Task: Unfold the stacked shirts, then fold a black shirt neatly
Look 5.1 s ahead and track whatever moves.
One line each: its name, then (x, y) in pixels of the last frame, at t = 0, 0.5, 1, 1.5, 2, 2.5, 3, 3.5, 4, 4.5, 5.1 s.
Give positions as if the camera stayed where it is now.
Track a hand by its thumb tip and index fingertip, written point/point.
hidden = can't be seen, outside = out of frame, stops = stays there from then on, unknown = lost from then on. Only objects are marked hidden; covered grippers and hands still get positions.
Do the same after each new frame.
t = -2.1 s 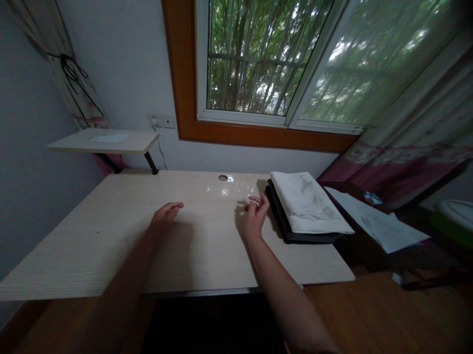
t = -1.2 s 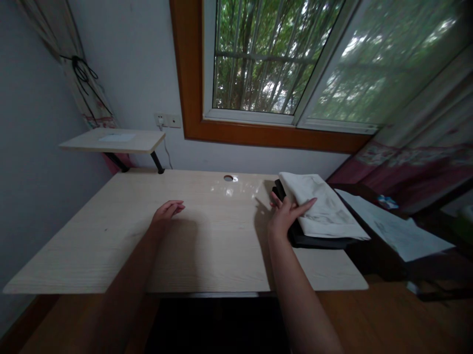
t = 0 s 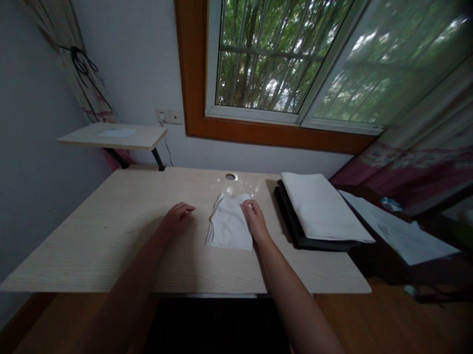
wrinkled white shirt: (255, 215) (218, 220) (216, 219) (219, 219) (209, 212) (202, 212) (196, 212) (196, 211) (200, 209) (215, 209) (208, 229)
left hand: (191, 213)/(195, 211) (201, 228)/(206, 219) (206, 231)/(213, 221) (197, 221)/(205, 220) (156, 202)/(158, 194) (132, 207)/(130, 200) unknown

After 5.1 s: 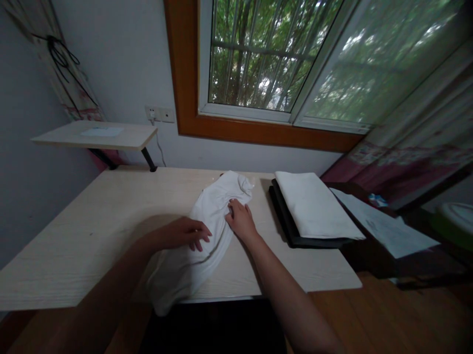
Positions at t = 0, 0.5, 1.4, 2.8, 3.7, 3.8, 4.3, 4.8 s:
wrinkled white shirt: (202, 232) (201, 233) (202, 236) (195, 201) (199, 215) (200, 215) (200, 213) (200, 206)
left hand: (205, 233)/(208, 237) (189, 203)/(191, 201) (194, 217)/(197, 205) (133, 192)/(127, 189) (184, 200)/(184, 202) (186, 202)/(186, 201) (175, 204)/(172, 204) (163, 191)/(161, 187)
right hand: (230, 215)/(228, 205) (226, 207)/(217, 198) (204, 216)/(201, 206) (260, 193)/(261, 192) (216, 205)/(213, 196) (216, 207)/(214, 195) (236, 195)/(236, 193) (236, 194)/(236, 192)

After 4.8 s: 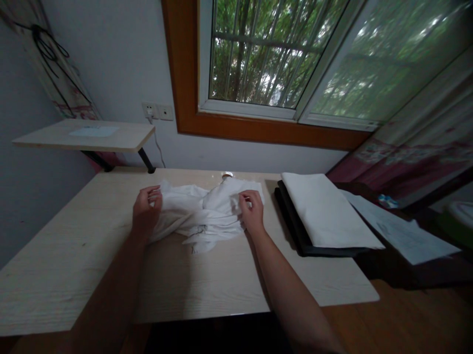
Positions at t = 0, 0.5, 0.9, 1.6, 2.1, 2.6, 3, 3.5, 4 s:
wrinkled white shirt: (202, 212) (205, 207) (204, 202) (209, 216) (205, 215) (200, 216) (201, 217) (198, 219) (183, 216)
left hand: (161, 196)/(159, 192) (188, 223)/(193, 213) (174, 204)/(174, 196) (186, 218)/(192, 217) (175, 216)/(179, 212) (165, 207)/(167, 212) (174, 212)/(178, 210) (171, 213)/(167, 215) (152, 197)/(148, 198)
right hand: (241, 198)/(241, 197) (220, 219)/(216, 215) (239, 205)/(235, 199) (269, 202)/(264, 201) (263, 203)/(256, 204) (259, 203)/(252, 201) (259, 203)/(252, 201) (262, 202)/(255, 200) (216, 222)/(211, 217)

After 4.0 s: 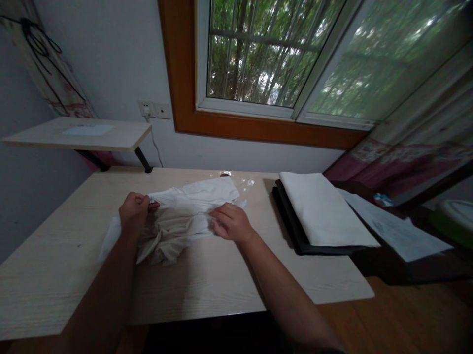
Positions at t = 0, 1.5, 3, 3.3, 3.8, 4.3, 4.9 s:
wrinkled white shirt: (181, 216) (192, 210) (187, 211) (188, 213) (195, 219) (216, 213) (212, 214)
left hand: (149, 198)/(145, 199) (160, 211)/(165, 207) (180, 218)/(179, 214) (178, 212)/(178, 212) (176, 209)/(174, 204) (205, 225)/(199, 197) (204, 229)/(203, 199)
right hand: (214, 222)/(209, 217) (252, 197)/(251, 193) (225, 205)/(218, 204) (224, 209)/(218, 206) (201, 230)/(202, 198) (222, 199)/(221, 193) (219, 202)/(205, 209)

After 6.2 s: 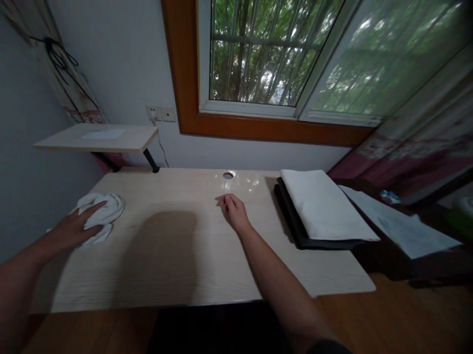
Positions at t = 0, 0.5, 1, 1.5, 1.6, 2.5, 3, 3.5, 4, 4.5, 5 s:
smooth folded white shirt: (324, 205) (324, 205) (324, 205) (324, 205) (324, 205) (324, 205) (322, 204) (269, 193) (209, 216) (207, 214) (190, 220)
right hand: (227, 195)/(220, 199) (224, 198)/(217, 201) (224, 198)/(217, 202) (238, 194)/(233, 193) (248, 193)/(245, 190) (316, 203)/(297, 188) (304, 202)/(281, 190) (251, 195)/(232, 197) (234, 200)/(234, 204) (219, 214)/(215, 206) (207, 228)/(199, 220)

